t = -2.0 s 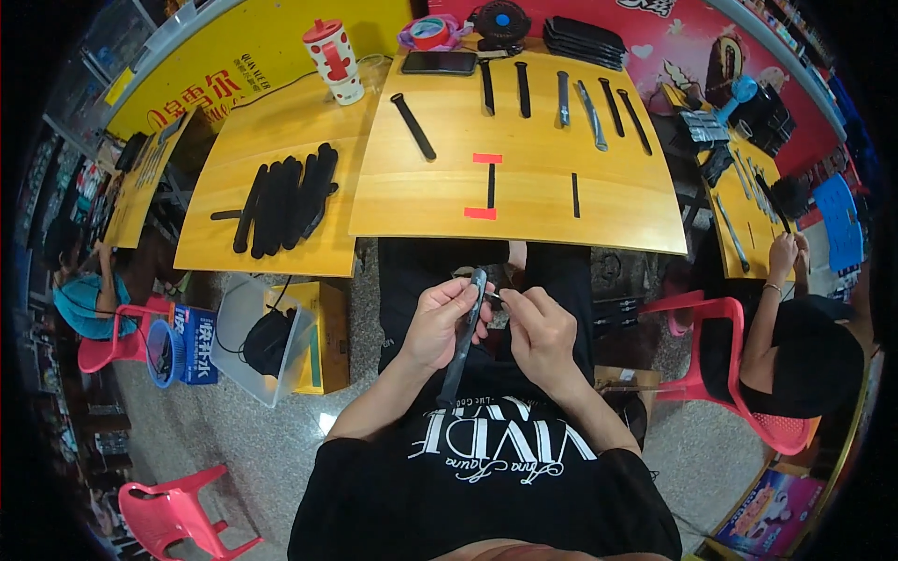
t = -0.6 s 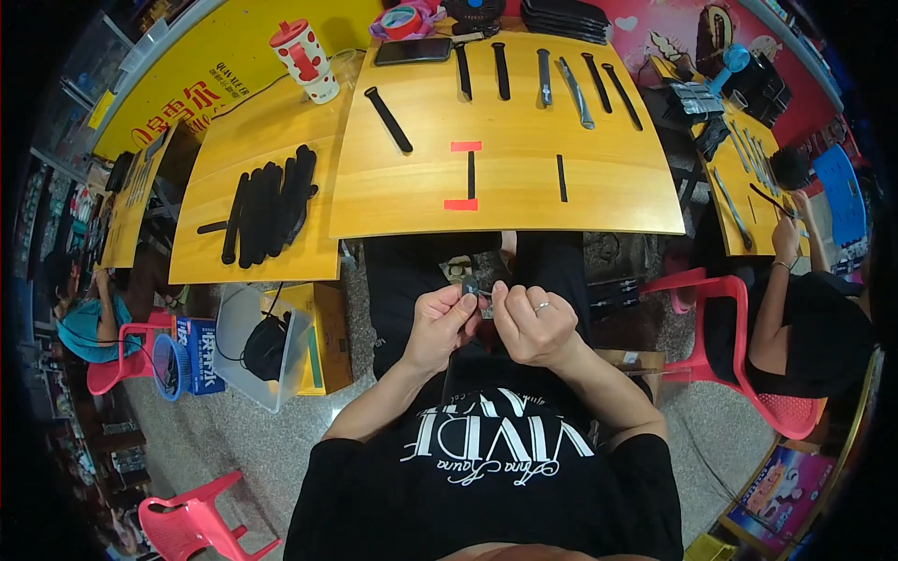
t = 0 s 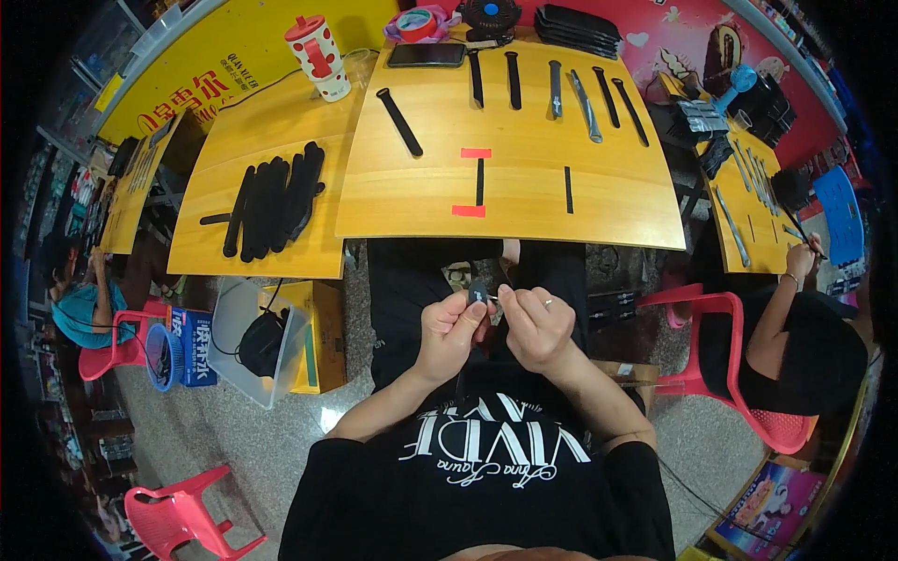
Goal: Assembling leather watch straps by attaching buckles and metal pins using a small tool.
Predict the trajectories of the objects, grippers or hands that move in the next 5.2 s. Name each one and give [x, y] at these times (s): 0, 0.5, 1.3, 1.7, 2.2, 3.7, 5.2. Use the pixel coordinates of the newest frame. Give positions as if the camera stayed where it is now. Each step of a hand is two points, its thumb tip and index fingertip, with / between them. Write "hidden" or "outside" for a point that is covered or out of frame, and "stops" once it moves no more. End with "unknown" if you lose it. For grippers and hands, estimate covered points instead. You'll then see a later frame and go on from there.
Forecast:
gray and black logo strap: [462, 367] [484, 306] [502, 311] [505, 330] [449, 346] [442, 354] [494, 309]
left hand: [482, 302]/[494, 312] [490, 316]/[496, 333] [504, 315]/[506, 332] [501, 334]/[495, 347] [456, 344]/[449, 358] [474, 295]/[486, 314] [489, 315]/[498, 325]
right hand: [504, 306]/[505, 291] [522, 307]/[516, 293] [516, 325]/[509, 309] [515, 335]/[509, 307] [750, 320]/[761, 305] [510, 320]/[502, 305] [508, 313]/[516, 317]

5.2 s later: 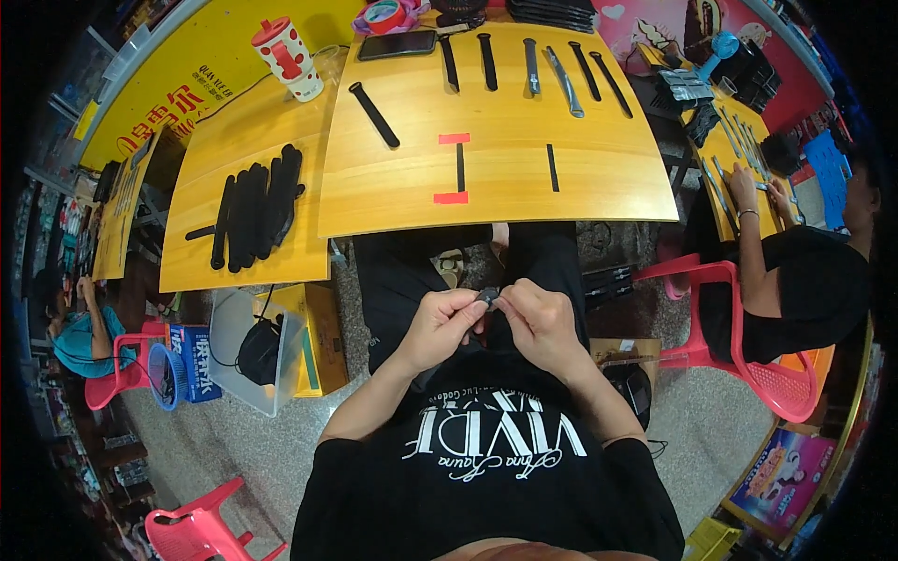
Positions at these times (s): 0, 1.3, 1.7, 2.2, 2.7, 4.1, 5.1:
gray and black logo strap: hidden [487, 325] [486, 327] [466, 340] hidden [632, 180] [632, 180]
gray and black logo strap: [485, 297] [457, 355] [460, 362] [375, 246] [380, 272] [473, 327] [467, 339]
left hand: [481, 303]/[491, 313] [430, 272]/[447, 273] [458, 304]/[481, 284] [340, 197]/[356, 194] [376, 219]/[395, 216] [492, 268]/[514, 268] [497, 269]/[514, 280]
right hand: [500, 301]/[509, 303] [512, 325]/[519, 329] [513, 309]/[516, 307] [520, 389]/[531, 382] [743, 170]/[748, 173] [533, 298]/[529, 283] [533, 311]/[531, 282]

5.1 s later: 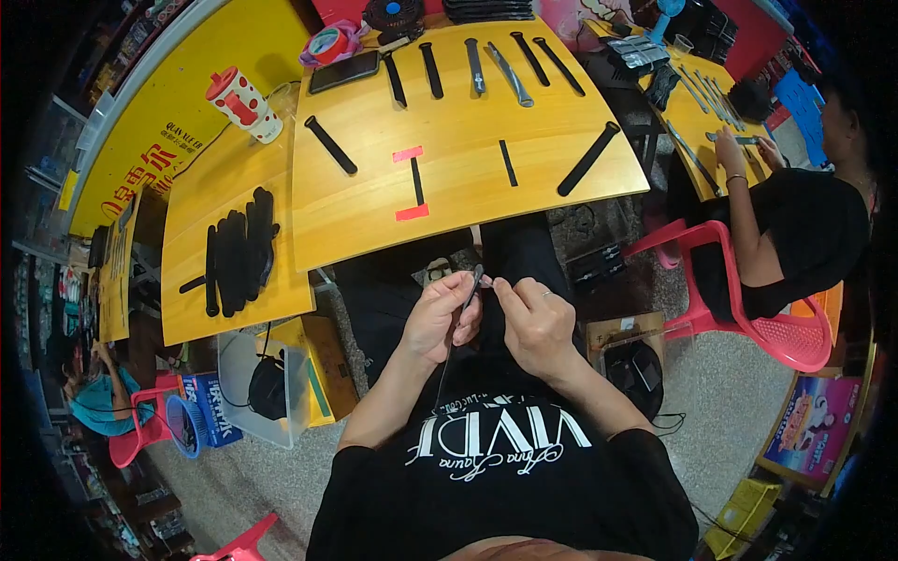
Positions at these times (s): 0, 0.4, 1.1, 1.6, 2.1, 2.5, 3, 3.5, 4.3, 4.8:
gray and black logo strap: [449, 348] [448, 351] [451, 363] [479, 297] [440, 339] [443, 342] [479, 299] [454, 349] [479, 347] [467, 370]
left hand: [466, 274]/[486, 283] [471, 277]/[482, 290] [475, 283]/[484, 297] [479, 302]/[481, 317] [450, 279]/[464, 301] [456, 285]/[470, 307] [473, 300]/[472, 305] [480, 307]/[495, 298] [440, 297]/[445, 293] [472, 338]/[487, 328]
right hand: [510, 310]/[501, 282] [507, 313]/[501, 284] [496, 298]/[494, 273] [507, 300]/[499, 287] [506, 298]/[500, 286] [506, 301]/[498, 285] [494, 306]/[502, 300] [496, 301]/[505, 304] [518, 319]/[533, 308] [503, 347]/[523, 330]

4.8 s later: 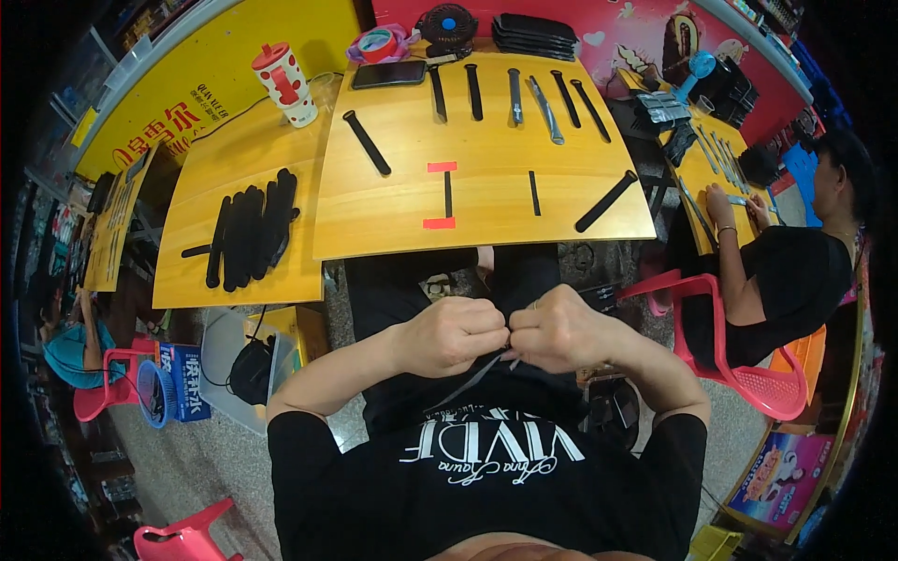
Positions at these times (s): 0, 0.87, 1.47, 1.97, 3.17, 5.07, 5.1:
small screwdriver: hidden [684, 340] [615, 329] [604, 326] [607, 326] [562, 156] [562, 156]
gray and black logo strap: [477, 376] [641, 333] [559, 346] [549, 342] [526, 323] [489, 188] [488, 188]
gray and black logo strap: hidden [240, 137] [424, 55] hidden [407, 85] stops
left hand: [485, 347]/[502, 339] [198, 162]/[197, 159] [394, 68]/[389, 66] outside [465, 331]/[463, 335] [436, 191]/[432, 181] [436, 191]/[431, 181]
right hand: [514, 358]/[536, 344] [674, 345]/[681, 344] [609, 338]/[611, 341] [598, 334]/[598, 335] [592, 346]/[598, 339] [548, 186]/[550, 183] [548, 185]/[550, 182]

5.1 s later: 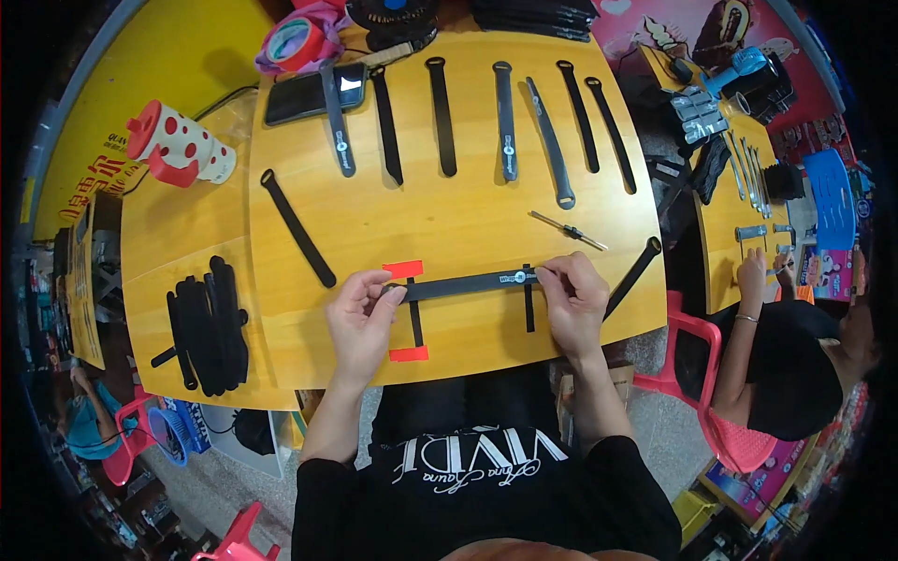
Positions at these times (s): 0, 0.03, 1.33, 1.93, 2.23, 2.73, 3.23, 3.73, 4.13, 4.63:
left hand: [398, 292]/[391, 277] [398, 292]/[390, 277] [400, 289]/[389, 285] [400, 288]/[390, 280] [407, 288]/[397, 286] [406, 284]/[393, 282] [406, 283]/[394, 279] [402, 280]/[391, 278] [396, 273]/[392, 271] [454, 336]/[450, 309]
right hand: [545, 271]/[548, 270] [545, 270]/[547, 270] [544, 266]/[547, 265] [542, 265]/[542, 266] [548, 265]/[549, 266] [546, 263]/[548, 265] [548, 263]/[551, 264] [547, 263]/[550, 265] [556, 254]/[561, 257] [528, 353]/[547, 325]

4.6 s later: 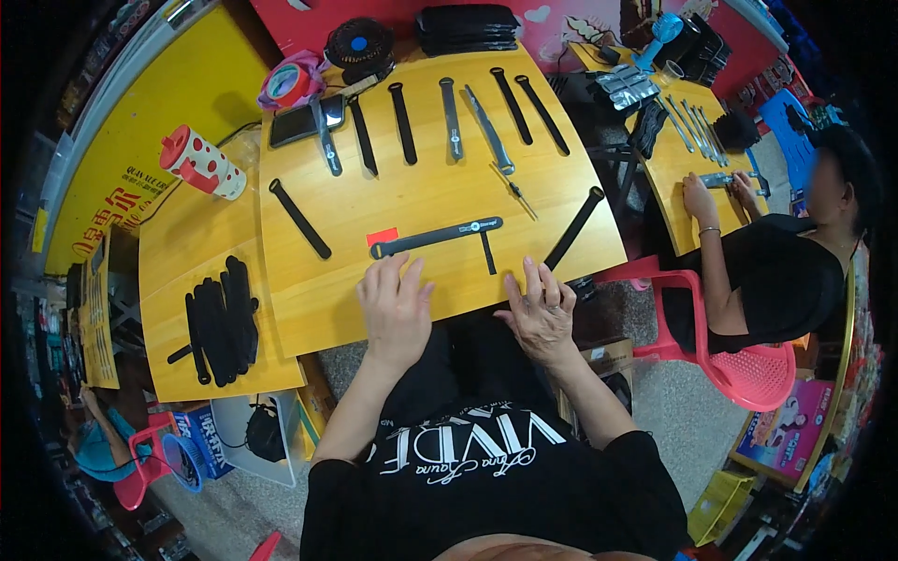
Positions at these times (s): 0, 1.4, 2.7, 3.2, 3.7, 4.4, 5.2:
gray and black logo strap: [574, 229] [462, 291] [441, 250] stops
left hand: [429, 286]/[421, 260] [396, 298]/[403, 300] [376, 269]/[376, 263] stops
right hand: [505, 310]/[515, 278] [533, 273]/[532, 265] [509, 236]/[513, 235] stops

